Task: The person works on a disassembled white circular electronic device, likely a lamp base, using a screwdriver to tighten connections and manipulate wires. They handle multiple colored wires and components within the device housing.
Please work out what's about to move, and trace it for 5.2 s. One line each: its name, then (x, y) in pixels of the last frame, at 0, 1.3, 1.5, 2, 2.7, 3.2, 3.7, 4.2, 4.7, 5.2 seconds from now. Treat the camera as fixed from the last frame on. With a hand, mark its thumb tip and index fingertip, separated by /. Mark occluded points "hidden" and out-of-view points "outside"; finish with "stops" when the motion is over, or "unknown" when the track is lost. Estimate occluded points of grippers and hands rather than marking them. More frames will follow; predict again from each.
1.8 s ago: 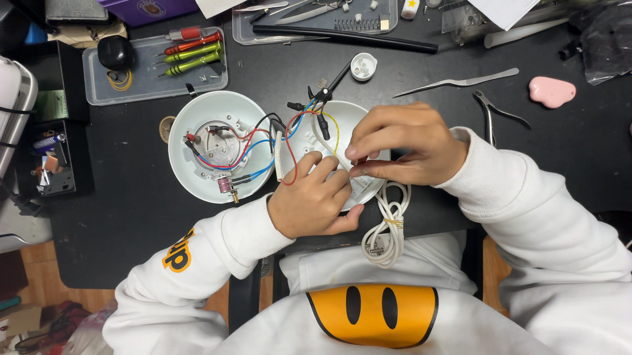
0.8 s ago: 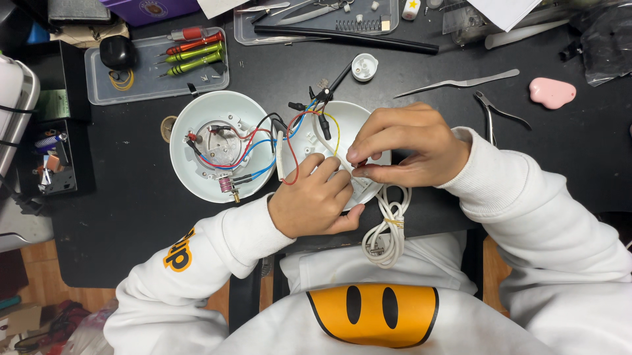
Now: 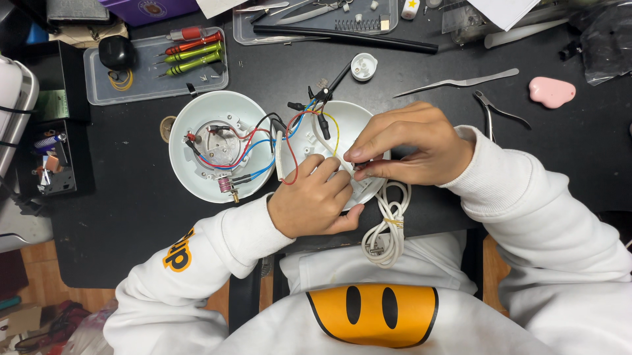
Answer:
red-handled screwdriver: (359, 165) (359, 163) (362, 163) outside hidden hidden (353, 25) (358, 159) (352, 164) (348, 164)
left hand: (363, 206)/(343, 191) (363, 206)/(342, 194) (362, 206)/(341, 194) (364, 205)/(334, 198) (367, 205)/(334, 200) (361, 205)/(333, 194) (351, 208)/(338, 181) (351, 207)/(338, 183) (349, 216)/(336, 196) (347, 215)/(338, 194)
right hand: (348, 170)/(350, 159) (351, 166)/(353, 158) (352, 168)/(356, 156) (364, 18)/(332, 12) (299, 34)/(300, 41) (299, 37)/(300, 35) (349, 45)/(342, 41) (365, 168)/(363, 173) (356, 173)/(357, 171) (351, 165)/(353, 164)

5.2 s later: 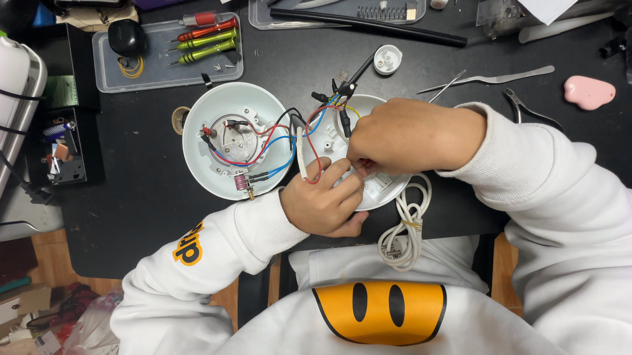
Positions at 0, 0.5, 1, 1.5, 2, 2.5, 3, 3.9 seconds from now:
red-handled screwdriver: (366, 163) (367, 164) (430, 105) (395, 121) (391, 137) (389, 143) (386, 147) (382, 177)
left hand: (366, 217)/(356, 194) (368, 215)/(357, 194) (367, 214)/(359, 191) (366, 207)/(357, 184) (367, 205)/(363, 179) (366, 205)/(362, 179) (367, 206)/(362, 180) (366, 209)/(363, 188)
right hand: (370, 164)/(372, 163) (371, 163)/(372, 163) (373, 166)/(369, 163) (399, 130)/(360, 116) (380, 158)/(396, 115) (377, 164)/(393, 122) (373, 168)/(389, 129) (378, 176)/(370, 176)

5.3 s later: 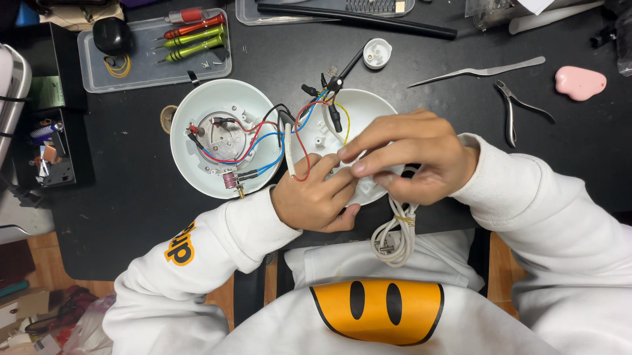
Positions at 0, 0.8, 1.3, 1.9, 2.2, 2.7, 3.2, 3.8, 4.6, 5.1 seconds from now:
right hand: (365, 173)/(356, 175) (367, 171)/(352, 166) (358, 177)/(357, 167) (357, 171)/(357, 166) (356, 176)/(358, 166) (362, 168)/(356, 164) (357, 170)/(363, 171) (360, 174)/(361, 168) (363, 174)/(369, 161) (365, 176)/(361, 168)

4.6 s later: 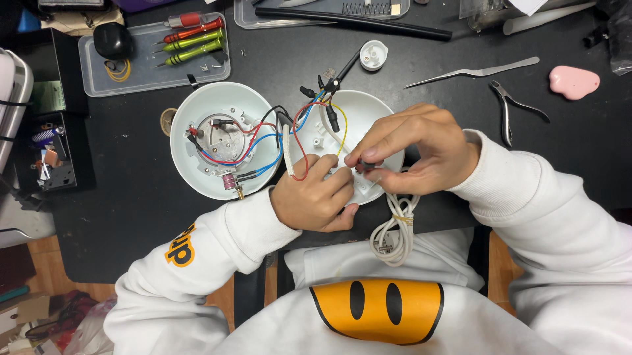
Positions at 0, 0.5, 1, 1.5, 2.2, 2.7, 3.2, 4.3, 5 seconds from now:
right hand: (360, 174)/(365, 161) (361, 175)/(357, 168) (355, 170)/(359, 158) (363, 162)/(360, 148) (356, 166)/(362, 153) (355, 165)/(350, 157) (359, 167)/(351, 155) (359, 171)/(350, 168) (366, 164)/(352, 160)

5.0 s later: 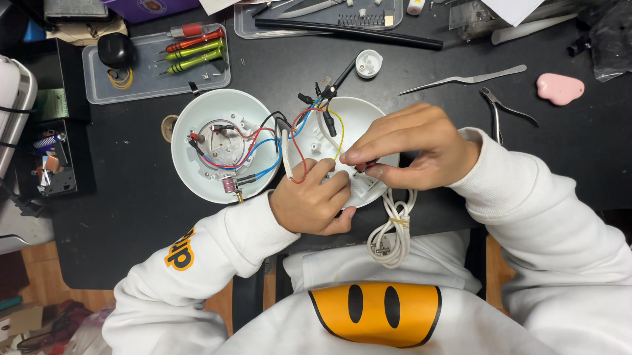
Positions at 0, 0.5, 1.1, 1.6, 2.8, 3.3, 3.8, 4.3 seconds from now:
right hand: (362, 166)/(348, 163) (358, 174)/(359, 164) (359, 173)/(358, 158) (360, 169)/(350, 165) (348, 174)/(360, 148) (364, 162)/(345, 151) (354, 180)/(355, 169) (355, 170)/(364, 151)

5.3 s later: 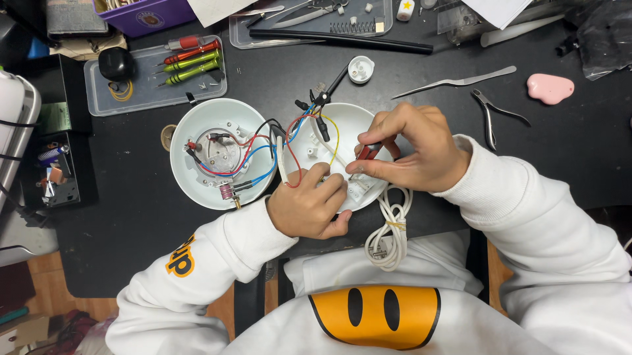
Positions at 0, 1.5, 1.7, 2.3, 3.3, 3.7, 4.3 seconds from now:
red-handled screwdriver: (366, 155) (435, 108) (445, 92) (420, 124) stops
right hand: (353, 159)/(366, 138) (443, 80)/(454, 77) (461, 85)/(485, 88) (437, 128)/(450, 130) outside outside outside

